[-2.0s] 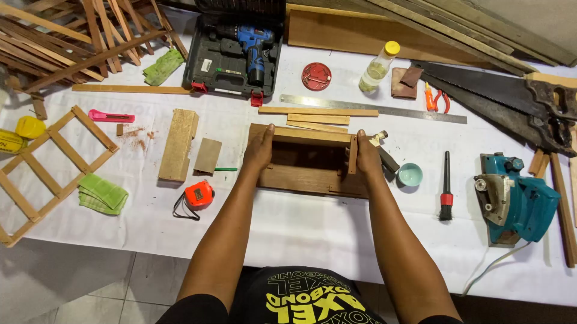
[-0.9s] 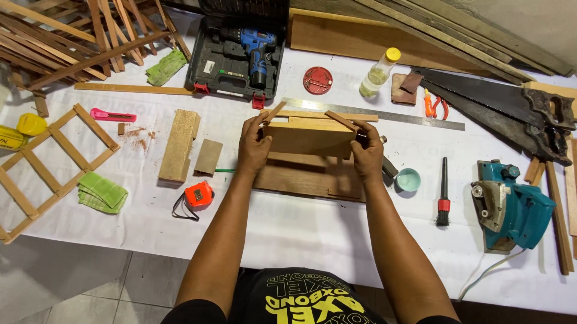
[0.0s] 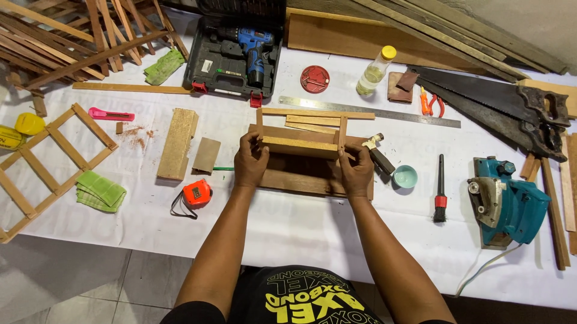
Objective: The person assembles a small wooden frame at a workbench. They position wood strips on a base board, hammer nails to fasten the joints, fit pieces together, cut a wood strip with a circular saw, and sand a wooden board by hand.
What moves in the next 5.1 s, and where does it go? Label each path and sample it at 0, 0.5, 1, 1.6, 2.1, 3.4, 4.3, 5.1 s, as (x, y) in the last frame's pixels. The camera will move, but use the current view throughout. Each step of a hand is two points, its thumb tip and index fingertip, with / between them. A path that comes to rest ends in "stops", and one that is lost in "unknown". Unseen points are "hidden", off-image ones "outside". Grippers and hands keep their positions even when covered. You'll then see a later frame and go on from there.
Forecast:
light wooden board with two side strips: (300, 146) (302, 146) (304, 146) (289, 143) (288, 143) (288, 146) (286, 147) (305, 148)
claw hammer with black handle: (379, 155) (379, 155) (379, 155) (379, 155) (373, 148) (363, 152) (357, 154) (253, 133)
left hand: (266, 147)/(256, 133) (264, 140)/(259, 134) (286, 145)/(271, 130) (341, 148)/(340, 141) (343, 151)/(344, 138) (341, 156)/(343, 141) (335, 159)/(337, 135) (247, 146)/(249, 134)
right hand: (340, 150)/(346, 147) (340, 147)/(347, 147) (347, 151)/(351, 144) (345, 146)/(344, 143) (365, 156)/(369, 149) (358, 162)/(362, 147) (353, 162)/(359, 150) (259, 141)/(269, 129)

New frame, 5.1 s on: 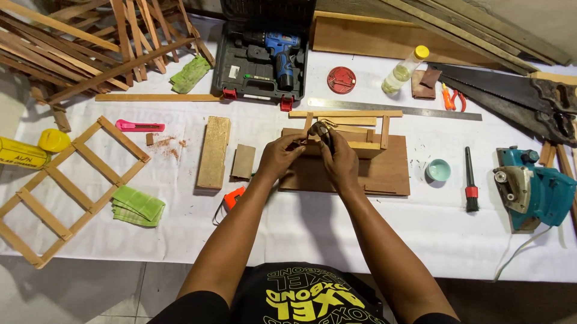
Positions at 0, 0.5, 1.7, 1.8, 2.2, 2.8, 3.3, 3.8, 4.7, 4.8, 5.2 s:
light wooden board with two side strips: (352, 147) (354, 147) (348, 146) (348, 147) (349, 146) (348, 146) (346, 148) (346, 148) (344, 133) (346, 128) (358, 120)
claw hammer with black handle: (324, 135) (325, 136) (308, 143) (307, 143) (310, 138) (311, 140) (331, 177) (351, 188) stops
left hand: (304, 148)/(304, 135) (303, 146)/(303, 139) (300, 145)/(300, 136) (298, 145)/(300, 135) (298, 146)/(302, 136) (299, 145)/(301, 136) (319, 155)/(321, 147) (347, 176)/(344, 173) (311, 137)/(307, 128) (311, 130)/(308, 120) (310, 113)/(309, 112)
right hand: (321, 142)/(329, 130) (324, 143)/(330, 132) (310, 153)/(314, 136) (309, 152)/(311, 136) (311, 150)/(317, 137) (313, 150)/(318, 134) (332, 185)/(336, 172) (353, 190)/(356, 179) (383, 145)/(390, 127) (388, 141)/(393, 123) (407, 132)/(409, 117)

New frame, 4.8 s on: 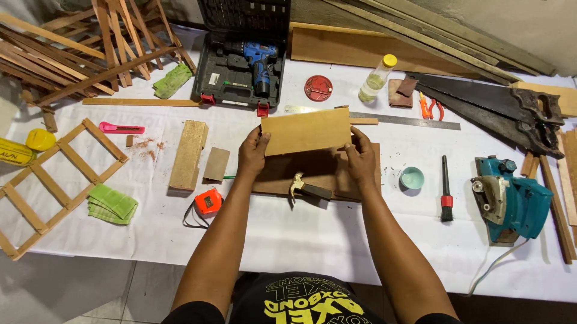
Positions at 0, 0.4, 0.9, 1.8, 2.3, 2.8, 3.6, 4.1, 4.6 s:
light wooden board with two side strips: (306, 131) (313, 123) (313, 145) (312, 146) (312, 146) (312, 145) (314, 145) (313, 146) (314, 150)
claw hammer with black handle: (308, 189) (308, 189) (308, 189) (308, 189) (308, 189) (308, 189) (308, 189) (308, 189) (330, 176)
left hand: (270, 133)/(269, 124) (264, 115)/(267, 115) (276, 131)/(280, 141) (280, 138)/(274, 142) (278, 160)/(271, 140) (273, 149)/(260, 129) (359, 159)/(352, 139) (354, 157)/(347, 141) (317, 171)/(313, 170)
right hand: (346, 144)/(351, 127) (357, 135)/(362, 120) (358, 149)/(354, 150) (354, 147)/(353, 145) (354, 148)/(353, 146) (356, 147)/(353, 146) (343, 177)/(351, 164) (347, 178)/(354, 171) (311, 198)/(310, 190)

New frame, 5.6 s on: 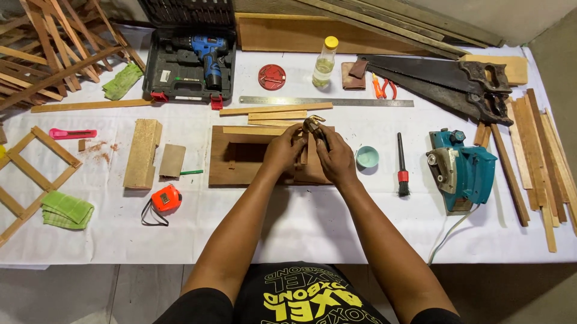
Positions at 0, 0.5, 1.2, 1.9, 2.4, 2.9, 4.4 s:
claw hammer with black handle: (317, 131) (317, 131) (324, 147) (322, 151) stops
left hand: (307, 140)/(300, 126) (307, 139)/(302, 129) (308, 178)/(305, 171) (288, 162)/(286, 161) (264, 77)/(261, 74) (257, 52)/(255, 53) (282, 82)/(278, 79)
right hand: (319, 141)/(320, 125) (319, 141)/(321, 124) (326, 161)/(327, 143) (319, 147)/(320, 141) (284, 80)/(286, 77) (265, 52)/(269, 51) (290, 86)/(292, 82)

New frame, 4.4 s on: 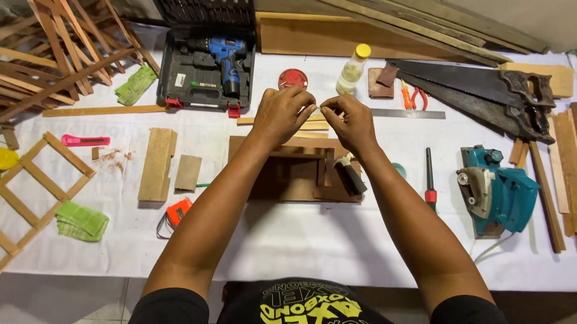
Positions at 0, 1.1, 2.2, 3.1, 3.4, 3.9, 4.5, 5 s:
light wooden board with two side strips: (296, 147) (296, 147) (307, 150) (303, 148) (302, 149) (300, 150) (295, 151) (293, 155)
left hand: (316, 108)/(311, 103) (351, 206)/(351, 193) (248, 153)/(247, 142) (239, 147)/(239, 138) stops
right hand: (324, 110)/(325, 105) (357, 194)/(360, 191) (253, 148)/(256, 142) (236, 139)/(242, 135) (232, 145)/(233, 140) (231, 146)/(232, 140) (229, 149)/(227, 141) (225, 150)/(227, 143)

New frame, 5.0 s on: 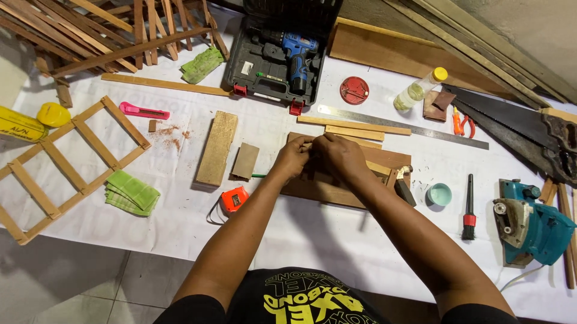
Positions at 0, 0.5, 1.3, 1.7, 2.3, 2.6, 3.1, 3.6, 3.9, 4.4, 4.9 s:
light wooden board with two side strips: (371, 167) (375, 169) (370, 168) (371, 166) (390, 180) (354, 172) (347, 169) stops
claw hammer with black handle: (403, 188) (403, 188) (411, 191) (399, 191) (406, 147) (356, 135) (349, 132) (346, 126) (353, 120) (361, 120) (358, 121)
left hand: (312, 151)/(316, 142) (317, 152)/(317, 138) (441, 183)/(447, 169) (443, 189)/(442, 179) (382, 152)/(380, 135) (331, 154)/(321, 134) (328, 155)/(329, 146) (326, 154)/(328, 148) (332, 156)/(330, 151) stops
right hand: (317, 153)/(320, 146) (323, 154)/(322, 140) (444, 183)/(447, 174) (423, 194)/(421, 188) (424, 168)/(437, 148) (371, 164)/(373, 147) (355, 163)/(356, 147) (350, 163)/(352, 146) (358, 159)/(360, 141) (365, 157)/(365, 141) (361, 160)/(366, 141)

